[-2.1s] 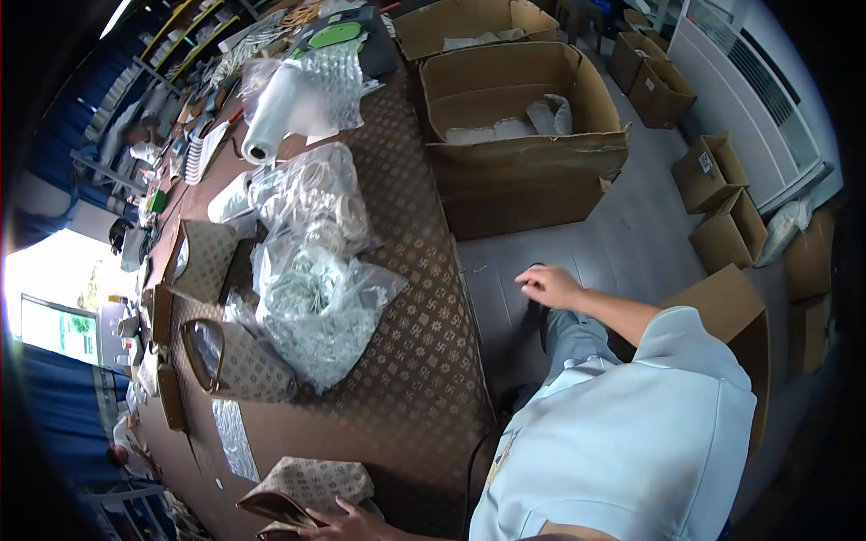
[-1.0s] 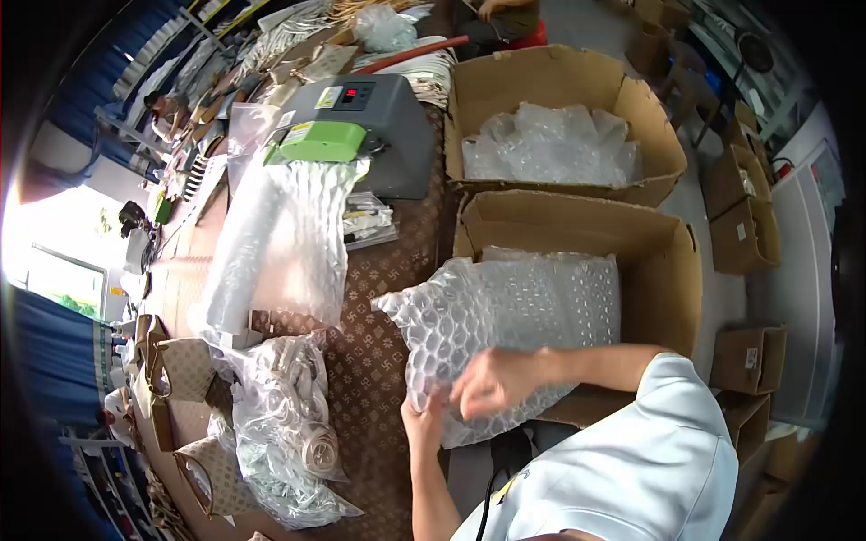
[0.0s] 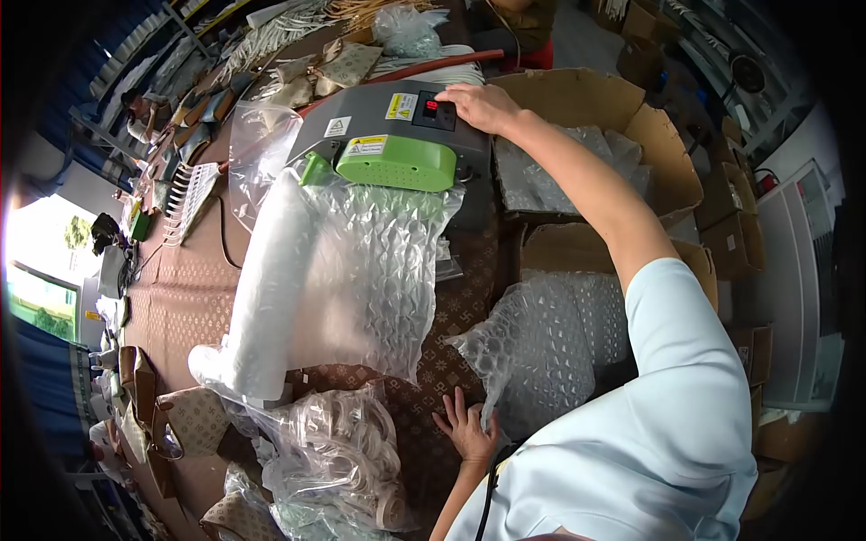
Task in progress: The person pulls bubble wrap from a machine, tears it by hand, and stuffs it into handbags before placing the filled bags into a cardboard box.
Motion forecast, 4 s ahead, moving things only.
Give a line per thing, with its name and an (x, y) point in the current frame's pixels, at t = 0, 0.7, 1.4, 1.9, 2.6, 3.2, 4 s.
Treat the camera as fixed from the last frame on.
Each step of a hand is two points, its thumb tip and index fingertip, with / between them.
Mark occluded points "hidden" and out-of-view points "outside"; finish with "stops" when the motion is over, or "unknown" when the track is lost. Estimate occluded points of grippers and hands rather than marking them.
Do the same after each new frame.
long clear bubble wrap sheet: (534, 352) (568, 383) (585, 331) (595, 299) outside outside (618, 508)
left hand: (495, 411)/(482, 408) (523, 455)/(523, 452) (562, 388)/(561, 385) (566, 367)/(561, 365) unknown
right hand: (457, 104)/(437, 97) (655, 223)/(644, 247) (620, 198)/(613, 201) (606, 184)/(601, 191) (565, 454)/(529, 436) (510, 411)/(473, 400) (572, 441)/(566, 427)

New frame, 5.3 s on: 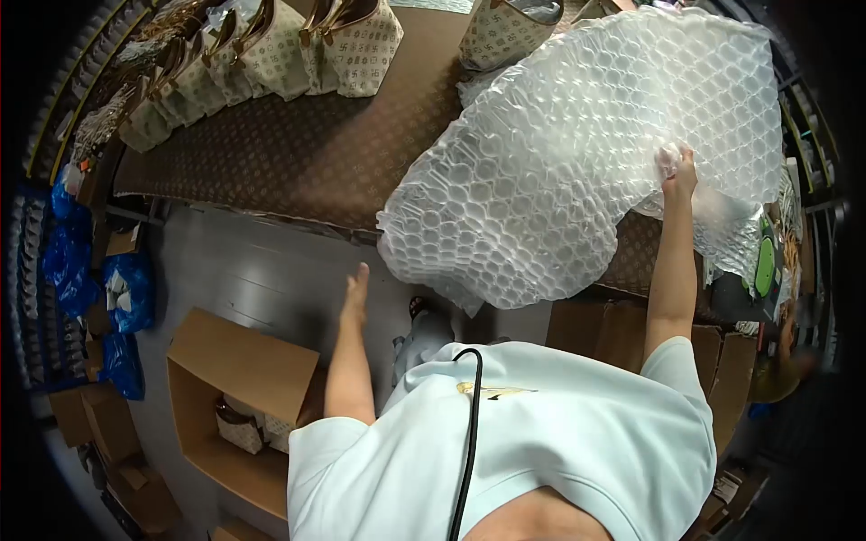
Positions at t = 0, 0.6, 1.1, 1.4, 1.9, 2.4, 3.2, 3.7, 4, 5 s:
long clear bubble wrap sheet: (582, 162) (502, 142) (559, 106) (547, 150) (538, 158) (533, 162) (416, 110) (372, 135) (330, 123) (365, 61)
left hand: (363, 263)/(348, 276) (313, 233)/(308, 221) (592, 123)/(582, 123) (514, 184)/(478, 121) (532, 216)/(539, 174) (479, 186)/(445, 155) (411, 145)/(385, 141) (326, 160)/(303, 98) (284, 133)/(294, 137) (365, 89)/(362, 83)
right hand: (685, 144)/(674, 139) (495, 158)/(511, 129) (577, 163)/(575, 123) (604, 177)/(604, 167) (612, 126)/(637, 128) (613, 157)/(632, 128) (451, 208)/(437, 140) (435, 136)/(397, 108) (399, 110)/(428, 54) (348, 103)/(397, 52)

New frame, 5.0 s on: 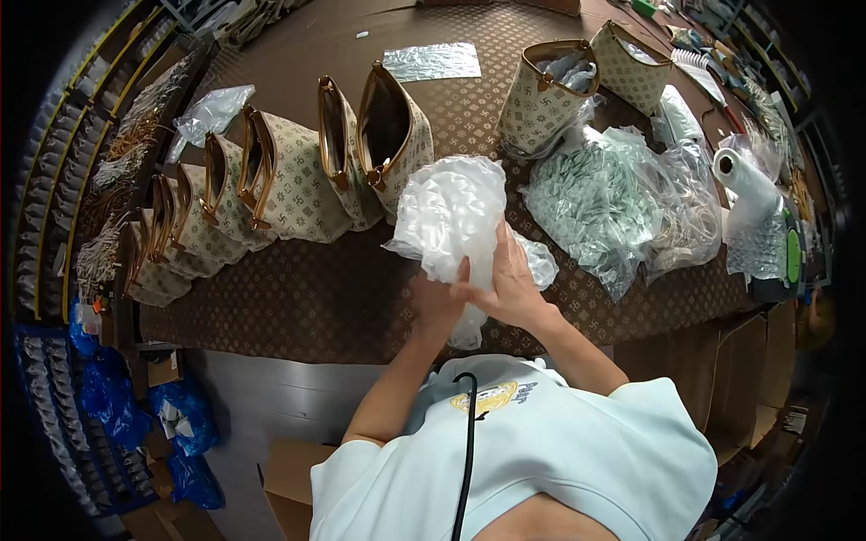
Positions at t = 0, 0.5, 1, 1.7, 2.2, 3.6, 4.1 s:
long clear bubble wrap sheet: (457, 227) (507, 239) (635, 210) (490, 273) (505, 307) (542, 348) (546, 311)
cream patterned handbag with brown trim: (395, 135) (395, 135) (403, 170) (476, 334) (410, 290) (447, 310) (452, 293)
left hand: (471, 266)/(460, 253) (535, 292)/(521, 261) (413, 201)/(427, 197) (444, 318)/(444, 296) (409, 294)/(409, 279) (441, 341)/(436, 319) (443, 286)/(439, 280)
right hand: (459, 290)/(501, 216) (514, 244)/(514, 218) (641, 237)/(647, 216) (484, 267)/(463, 203) (506, 265)/(458, 250) (518, 352)/(494, 321) (555, 277)/(508, 258)

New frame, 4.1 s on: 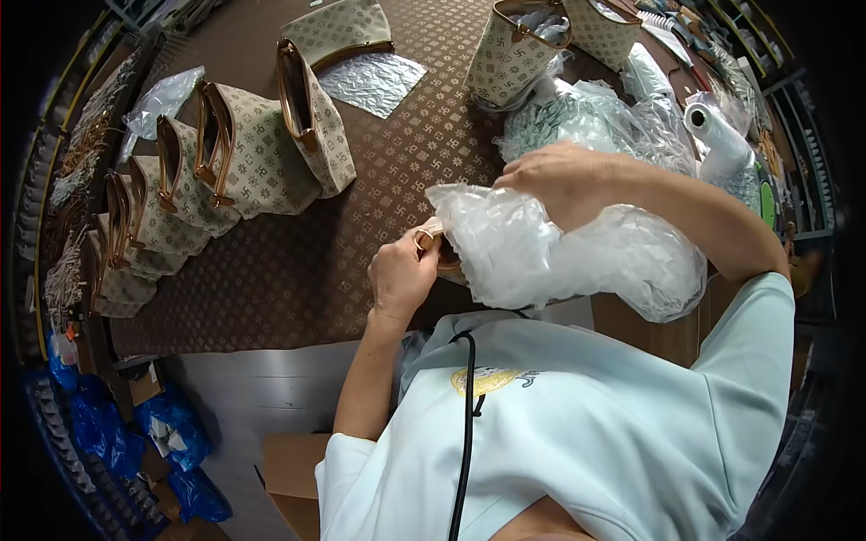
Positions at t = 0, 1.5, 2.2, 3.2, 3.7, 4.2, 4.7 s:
long clear bubble wrap sheet: (555, 254) (516, 228) (481, 191) (472, 169) (498, 190) (533, 202) (535, 232)
cream patterned handbag with brown trim: (440, 250) (439, 307) (478, 284) (492, 251) (496, 264) (516, 268) (532, 260)
left hand: (435, 241)/(429, 236) (468, 252)/(458, 230) (450, 235)/(421, 205) (455, 236)/(410, 143) (481, 224)/(463, 137) (461, 202)/(443, 162) (476, 198)/(482, 182)
right hand: (562, 218)/(507, 202) (465, 303)/(454, 285) (510, 226)/(507, 191) (495, 200)/(494, 168) (494, 229)/(502, 180) (556, 234)/(556, 203) (559, 255)/(558, 239)

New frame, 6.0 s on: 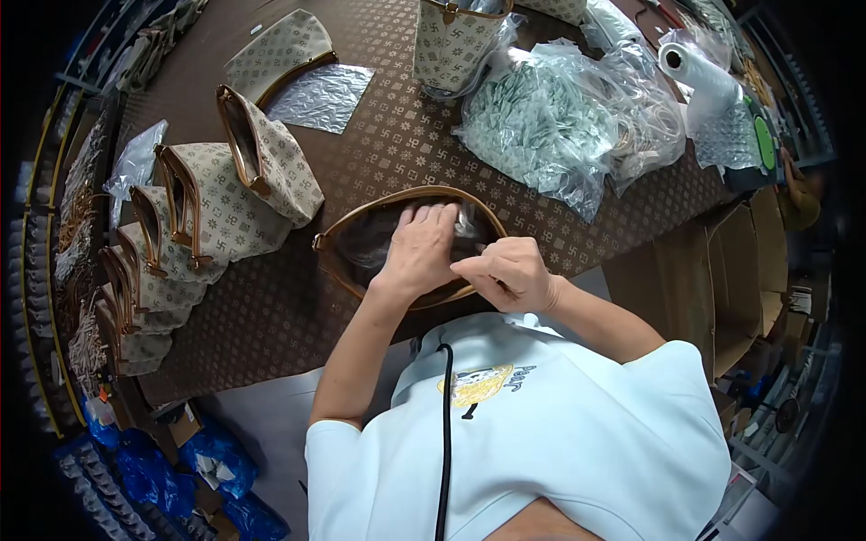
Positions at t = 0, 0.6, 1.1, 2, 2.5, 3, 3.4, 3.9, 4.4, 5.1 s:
long clear bubble wrap sheet: (406, 241) (418, 252) (388, 236) (372, 302) outside hidden hidden hidden hidden hidden
cream patterned handbag with brown trim: (410, 250) (405, 265) (400, 266) (380, 362) outside (370, 531) (357, 537) hidden hidden hidden
cream patterned handbag with brown trim: (272, 160) (272, 160) (272, 160) (272, 160) (272, 160) (272, 160) (272, 160) (269, 154) (399, 228) (413, 216)
left hand: (462, 247)/(457, 210) (427, 279)/(416, 256) (438, 292)/(419, 264) (407, 351)/(404, 347) outside (388, 530)/outside (338, 471)/(325, 466) (284, 179)/(258, 175) (360, 307)/(351, 297) (388, 210)/(387, 200)
right hand: (472, 272)/(461, 269) (435, 265)/(403, 211) (441, 249)/(419, 210) (396, 303)/(397, 281) (376, 442)/(373, 438) (434, 394)/(433, 388) (440, 416)/(437, 405) (489, 342)/(485, 334) (443, 248)/(440, 243) (461, 277)/(461, 263)

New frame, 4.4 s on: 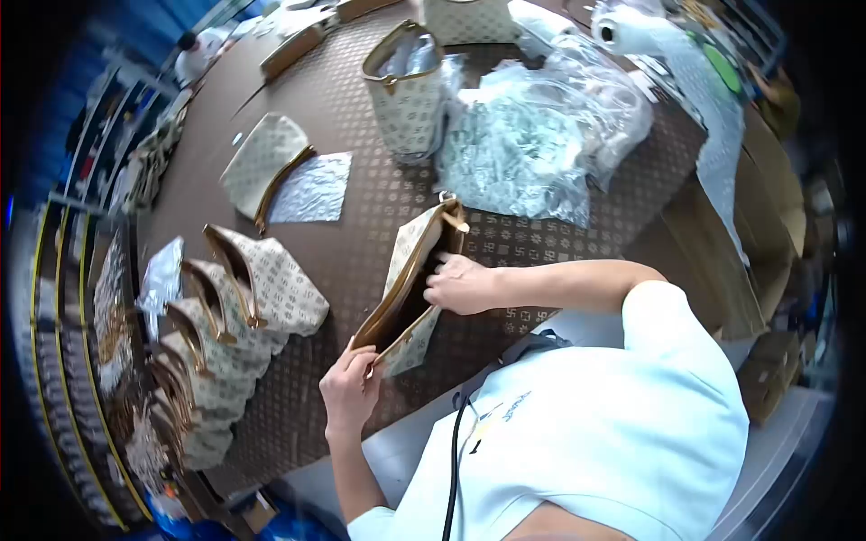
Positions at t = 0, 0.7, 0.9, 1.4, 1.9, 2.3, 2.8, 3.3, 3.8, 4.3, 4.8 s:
cream patterned handbag with brown trim: (410, 291) (419, 277) (422, 248) hidden hidden hidden hidden hidden hidden hidden hidden
long clear bubble wrap sheet: hidden hidden hidden (742, 229) (708, 233) (716, 234) (762, 161) (570, 237) (547, 282) (503, 313) (560, 302)
left hand: (385, 367)/(376, 361) (391, 278)/(388, 270) (387, 255)/(371, 220) (666, 246)/(670, 233) (643, 207)/(641, 197) (644, 179)/(641, 165) (758, 151)/(735, 138) (250, 284)/(227, 288) (159, 404)/(153, 411) (156, 436)/(148, 442) (142, 420)/(130, 419)
right hand: (448, 298)/(445, 294) (464, 320)/(460, 307) (585, 285)/(584, 271) (744, 239)/(745, 243) (710, 256)/(707, 266) (730, 253)/(728, 259) (751, 181)/(752, 171) (624, 278)/(630, 241) (633, 249)/(634, 218) (654, 199)/(651, 168) (670, 208)/(663, 172)

